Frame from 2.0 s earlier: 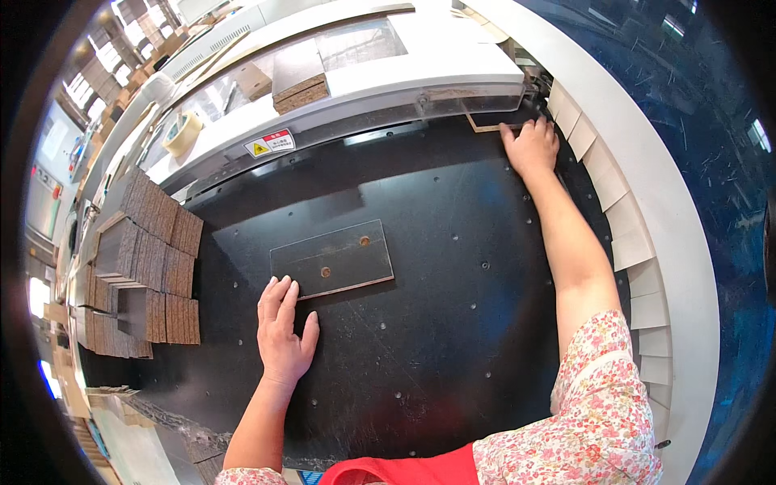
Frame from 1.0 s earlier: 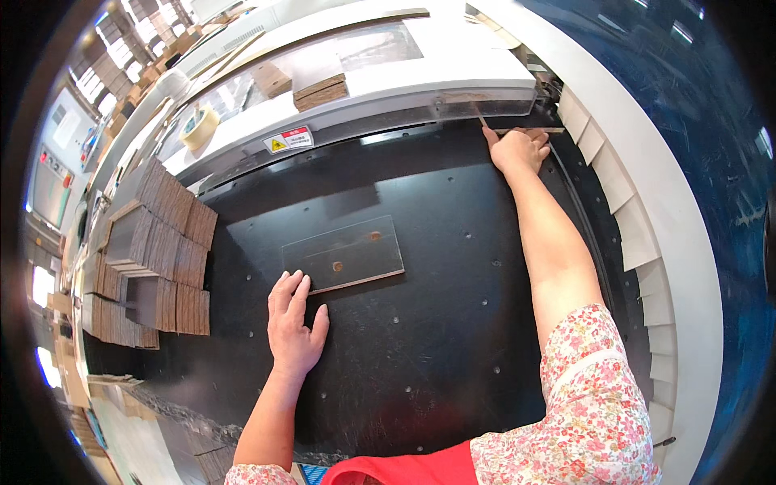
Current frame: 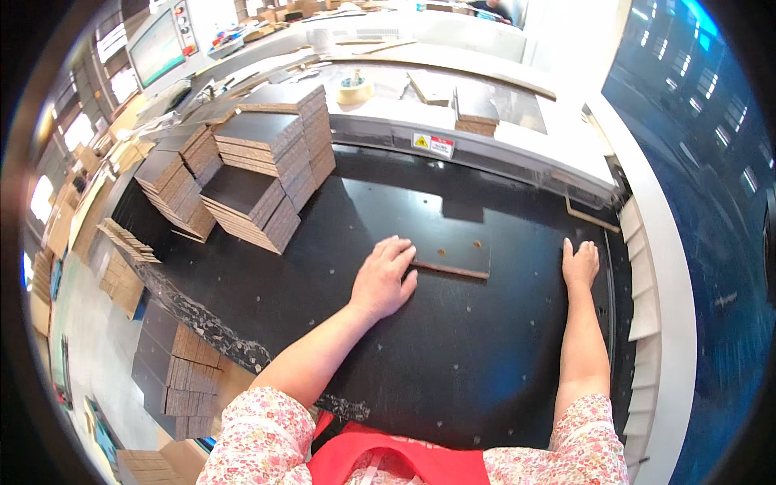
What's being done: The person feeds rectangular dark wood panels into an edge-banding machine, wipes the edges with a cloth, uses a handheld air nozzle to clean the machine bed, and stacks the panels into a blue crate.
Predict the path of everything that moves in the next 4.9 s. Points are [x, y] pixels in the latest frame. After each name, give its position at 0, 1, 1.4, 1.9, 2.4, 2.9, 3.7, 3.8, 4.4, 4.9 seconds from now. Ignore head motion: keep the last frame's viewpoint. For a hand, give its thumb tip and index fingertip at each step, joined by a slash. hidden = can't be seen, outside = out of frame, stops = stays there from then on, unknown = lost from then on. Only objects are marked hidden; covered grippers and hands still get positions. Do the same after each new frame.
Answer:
dark wood panel with two drilled holes: [444, 247] [527, 285] [550, 275] [565, 278] [598, 276] [597, 254] [541, 202] [539, 198] [503, 198] [320, 249]
left hand: [412, 275]/[412, 250] [503, 293]/[506, 256] [529, 296]/[525, 256] [561, 291]/[547, 259] [584, 266]/[586, 265] [575, 253]/[576, 250] [532, 228]/[527, 216] [528, 221]/[523, 210] [492, 221]/[487, 214] [300, 262]/[304, 249]
right hand: [566, 241]/[585, 244] [515, 348]/[520, 341] [517, 341]/[520, 335] [517, 338]/[518, 338] [514, 339]/[514, 338] [518, 334]/[516, 341] [515, 338]/[517, 338] [516, 337]/[518, 338] [520, 338]/[520, 335] [533, 338]/[537, 330]

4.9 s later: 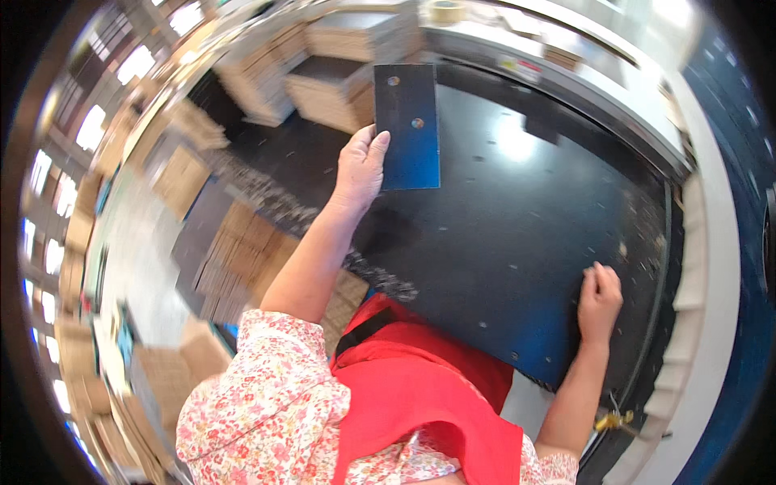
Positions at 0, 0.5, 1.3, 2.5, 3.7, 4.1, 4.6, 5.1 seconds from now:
dark wood panel with two drilled holes: [406, 126] [171, 239] [191, 296] [191, 292] hidden hidden hidden hidden
plain dark wood panel: [327, 69] [327, 69] [327, 69] [327, 69] [327, 69] [327, 69] [332, 68] [346, 66]
left hand: [385, 133]/[389, 126] [162, 261]/[170, 259] [180, 305]/[184, 309] [214, 306]/[189, 301] [288, 154]/[272, 136] [369, 96]/[322, 71] [345, 89]/[336, 69] [307, 51]/[304, 50]
right hand: [591, 271]/[595, 264] [605, 273]/[607, 269] [612, 268]/[619, 260] [611, 272]/[617, 264] [594, 273]/[597, 268] stops

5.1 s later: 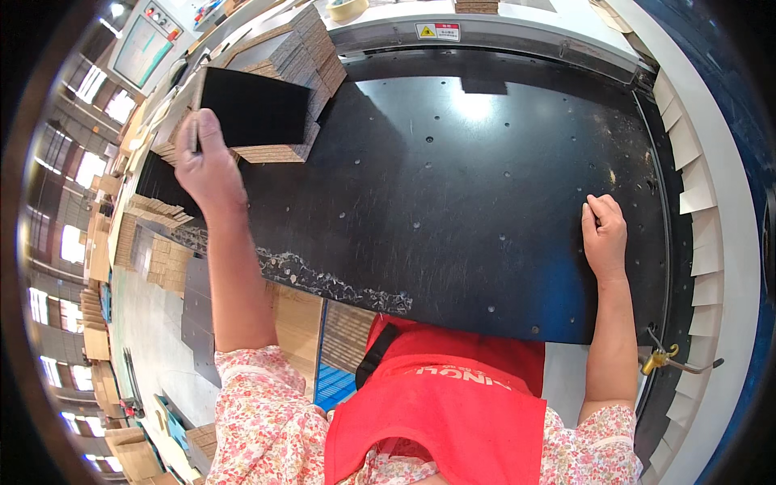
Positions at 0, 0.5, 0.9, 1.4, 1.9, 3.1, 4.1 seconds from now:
plain dark wood panel: [251, 109] [443, 186] [453, 195] [449, 190] [450, 188] stops
left hand: [208, 112]/[209, 110] [376, 147]/[392, 161] [405, 168]/[407, 162] [397, 171]/[400, 152] [397, 173]/[400, 152] [405, 171]/[402, 151] [416, 177]/[401, 146]

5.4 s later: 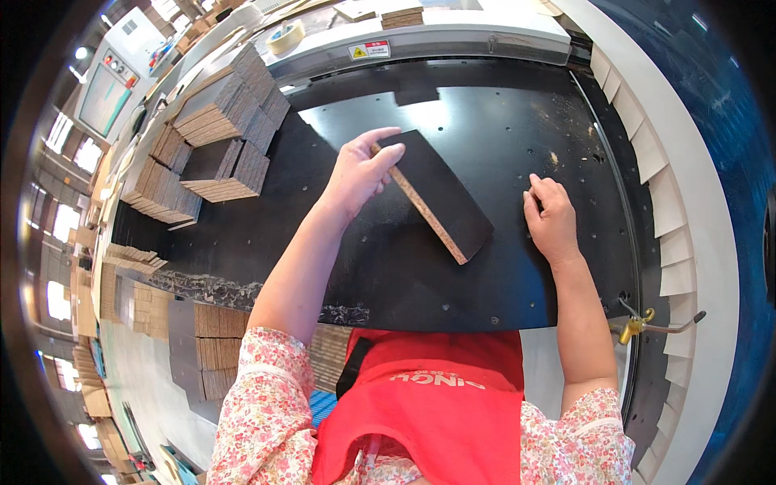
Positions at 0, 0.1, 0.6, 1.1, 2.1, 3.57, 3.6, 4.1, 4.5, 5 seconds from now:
plain dark wood panel: [434, 195] [455, 195] [497, 211] [490, 214] [494, 202] [567, 163] [569, 162] [571, 161] [555, 167] [552, 172]
left hand: [403, 147]/[402, 133] [430, 139]/[429, 129] [522, 148]/[513, 145] [504, 160]/[506, 172] [371, 173]/[370, 167] stops
right hand: [527, 194]/[529, 179] [523, 197]/[530, 170] [504, 206]/[505, 194] [497, 216]/[493, 205] [522, 206]/[518, 194] [555, 187]/[560, 189] [556, 187]/[560, 190] [561, 184]/[562, 189] [558, 184]/[555, 189] [564, 182]/[555, 186]

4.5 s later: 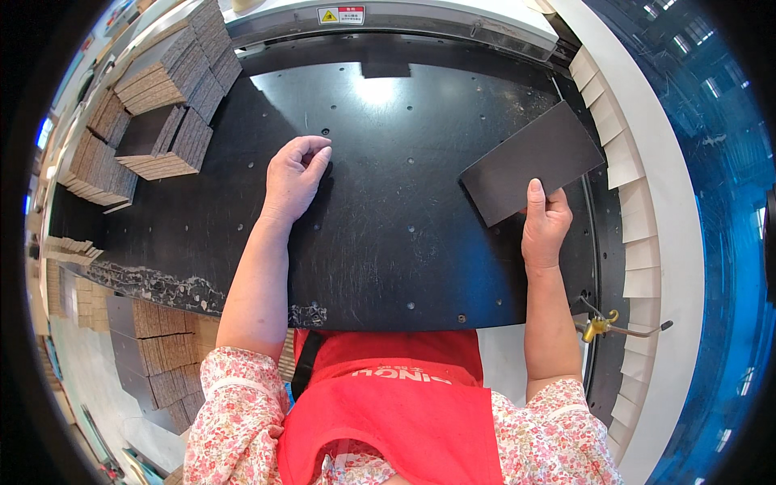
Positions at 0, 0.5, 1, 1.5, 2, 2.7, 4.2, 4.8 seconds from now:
dark wood panel with two drilled holes: hidden hidden hidden hidden [526, 60] [526, 60] [449, 28] [458, 46]
plain dark wood panel: [531, 164] [526, 168] [525, 168] [524, 168] [524, 168] [523, 167] [534, 162] [560, 157]
left hand: [327, 152]/[327, 146] [327, 152]/[327, 146] [327, 153]/[327, 146] [327, 153]/[327, 146] [326, 152]/[326, 147] [321, 142]/[322, 138] [410, 73]/[402, 47] [394, 84]/[388, 58]
right hand: [533, 182]/[527, 186] [538, 180]/[527, 182] [538, 180]/[526, 181] [537, 179]/[526, 180] [537, 179]/[525, 182] [535, 176]/[522, 174] [544, 188]/[538, 193] [558, 185]/[553, 193]

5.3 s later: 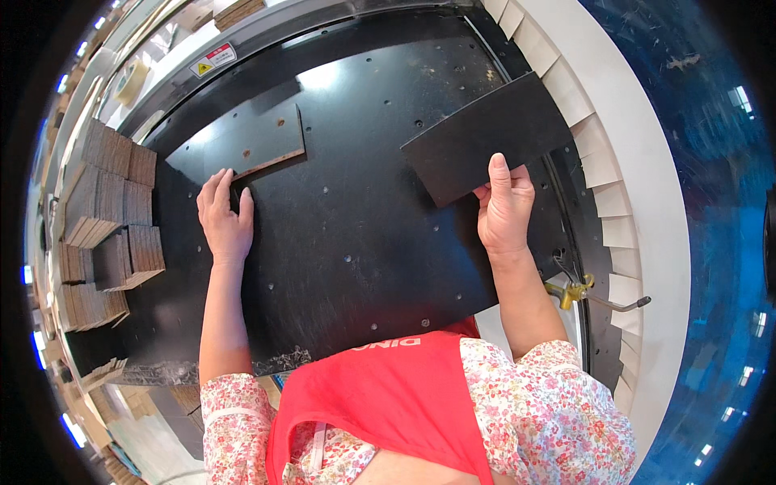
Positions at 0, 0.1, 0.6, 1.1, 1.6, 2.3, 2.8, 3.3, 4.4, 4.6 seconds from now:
dark wood panel with two drilled holes: [257, 142] [251, 150] [243, 153] [232, 143] [232, 132] [242, 123] [239, 126] [227, 138] [467, 55] [502, 59]
plain dark wood panel: [487, 138] [481, 142] [453, 150] [438, 62] [452, 20] [448, 20] [442, 18] [457, 9] stops
left hand: [243, 189]/[229, 168] [239, 197]/[226, 176] [239, 196]/[226, 176] [240, 199]/[227, 180] [240, 209]/[228, 187] [239, 210]/[228, 187] [238, 210]/[227, 188] [250, 195]/[235, 171] [427, 92]/[404, 37] [453, 63]/[451, 46]
right hand: [498, 156]/[492, 168] [494, 148]/[484, 154] [466, 204]/[477, 178] [425, 95]/[437, 81] [439, 28]/[453, 33] [410, 24]/[453, 22] [405, 23]/[446, 21] [367, 58]/[384, 42] [424, 165]/[426, 160] [421, 167]/[422, 160]

